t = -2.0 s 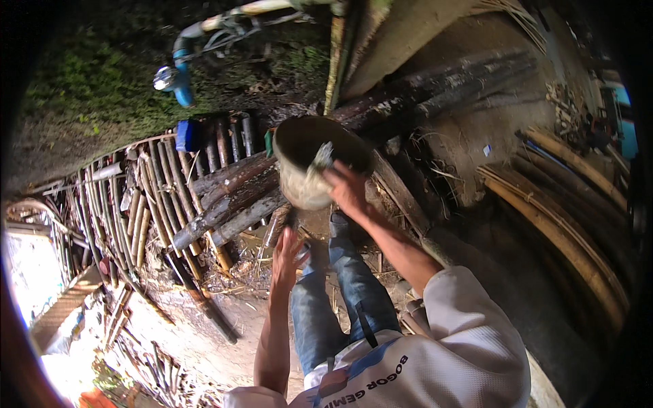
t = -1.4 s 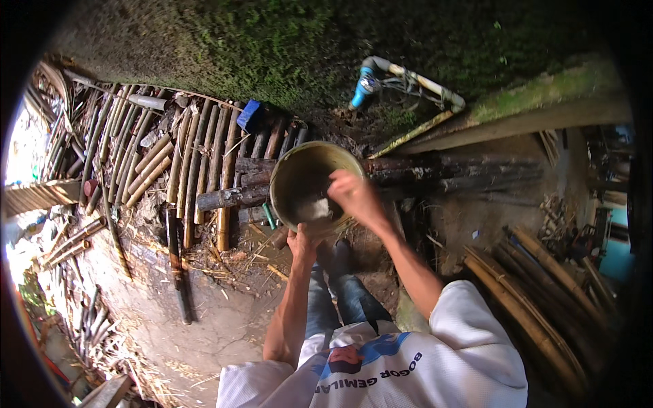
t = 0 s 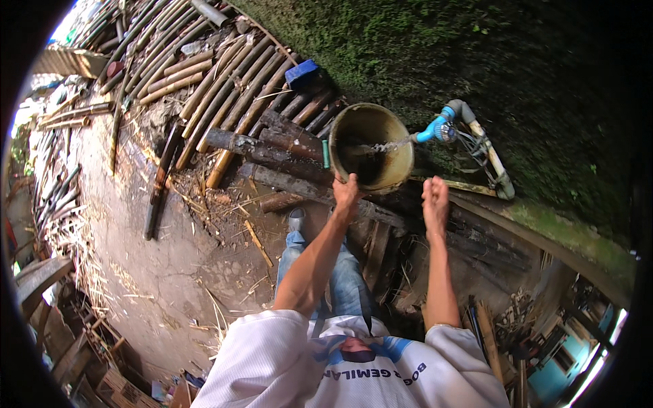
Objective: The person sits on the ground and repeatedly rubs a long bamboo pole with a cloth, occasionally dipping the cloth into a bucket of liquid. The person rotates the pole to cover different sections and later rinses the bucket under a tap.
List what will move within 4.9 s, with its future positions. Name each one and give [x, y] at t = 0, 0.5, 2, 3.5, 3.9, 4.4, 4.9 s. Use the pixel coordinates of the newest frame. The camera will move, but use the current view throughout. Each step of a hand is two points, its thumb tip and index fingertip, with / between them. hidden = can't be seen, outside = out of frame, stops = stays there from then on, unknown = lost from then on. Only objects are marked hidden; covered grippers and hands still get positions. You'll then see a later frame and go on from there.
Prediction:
olive plastic bucket with green grip: [371, 148] [367, 147] [378, 158] [370, 181] [379, 183] [374, 185] [371, 181]
gray cloth rag: hidden [363, 151] [366, 151] [363, 172] [373, 171] [368, 176] [366, 173]
reddish-brown bamboo pole: [296, 144] [296, 144] [296, 144] [320, 171] [316, 169] [312, 174] [312, 174]
dark gray-brown bamboo pole: [293, 129] [293, 129] [293, 129] [293, 129] [293, 129] [310, 148] [311, 157]
black gray-streaked bamboo pole: [306, 189] [306, 189] [316, 195] [311, 215] stops
left hand: [355, 173]/[350, 167] [355, 180]/[349, 176] [254, 168]/[242, 170] [260, 150]/[254, 155] [264, 137]/[255, 149] [249, 122]/[247, 122] [251, 124]/[252, 117]
right hand: [429, 179]/[431, 180] [382, 180]/[382, 181] [381, 192]/[381, 192] [379, 218]/[378, 217] [387, 223]/[387, 220] stops

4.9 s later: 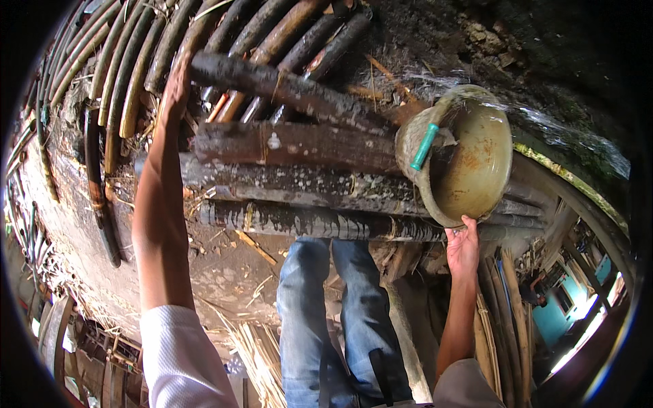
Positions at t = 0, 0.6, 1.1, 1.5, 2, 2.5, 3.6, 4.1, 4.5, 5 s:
olive plastic bucket with green grip: [456, 156] [393, 69] [382, 80] stops
gray cloth rag: [444, 138] [379, 66] [372, 87] [372, 87] [372, 87] hidden hidden hidden hidden hidden
reddish-brown bamboo pole: [332, 149] [332, 149] [332, 149] [341, 175] [351, 126] [371, 112] [441, 141] stops
dark gray-brown bamboo pole: [311, 98] [305, 127] [299, 125] [356, 158] stops
left hand: [187, 65]/[190, 52] [186, 97]/[184, 102] [182, 103]/[182, 98] [180, 170]/[188, 163] [245, 260]/[248, 258] [285, 259]/[285, 250] [198, 330]/[200, 316] [161, 358]/[169, 350] [183, 369]/[186, 358] [156, 352]/[166, 344]
right hand: [466, 215]/[463, 208] [388, 114]/[382, 111] [378, 136]/[391, 133] [353, 194]/[356, 152] [368, 154]/[378, 109] [384, 154]/[399, 118] [417, 313]/[419, 308] [346, 355]/[349, 348] [343, 340]/[346, 334] [327, 335]/[330, 329]

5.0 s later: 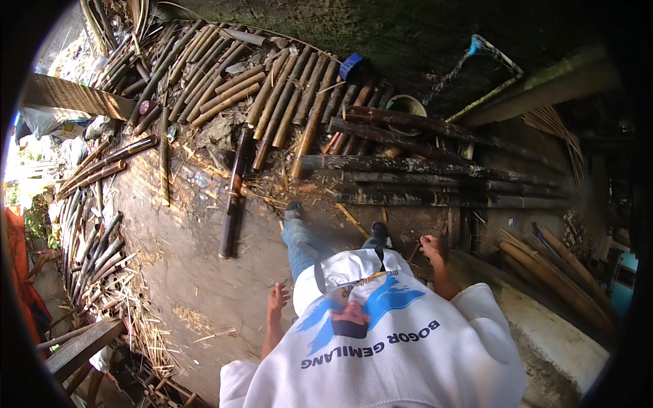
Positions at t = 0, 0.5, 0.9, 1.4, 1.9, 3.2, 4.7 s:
left hand: [277, 283]/[284, 287] [199, 233]/[206, 233] [216, 248]/[219, 249] [198, 231]/[202, 231] [207, 228]/[212, 232] [207, 203]/[209, 205] [214, 199]/[217, 200]
right hand: [419, 238]/[420, 238] [367, 213]/[370, 213] [376, 255]/[377, 255] [369, 249]/[372, 249] [354, 259]/[356, 263] [337, 228]/[340, 231] [333, 207]/[337, 210]

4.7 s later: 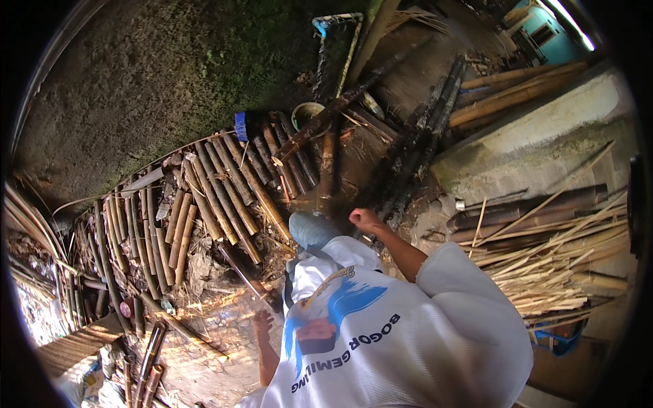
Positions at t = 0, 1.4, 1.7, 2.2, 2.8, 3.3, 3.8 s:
left hand: [264, 310]/[265, 309] [259, 323]/[261, 324] [269, 307]/[273, 310] [268, 257]/[267, 254] [289, 270]/[288, 266] [271, 289]/[269, 283] [280, 291]/[278, 285]
right hand: [349, 219]/[352, 218] [359, 220]/[360, 220] [365, 213]/[365, 214] [394, 215]/[394, 217] [375, 176]/[376, 179] [387, 230]/[387, 233] [374, 210]/[375, 211]

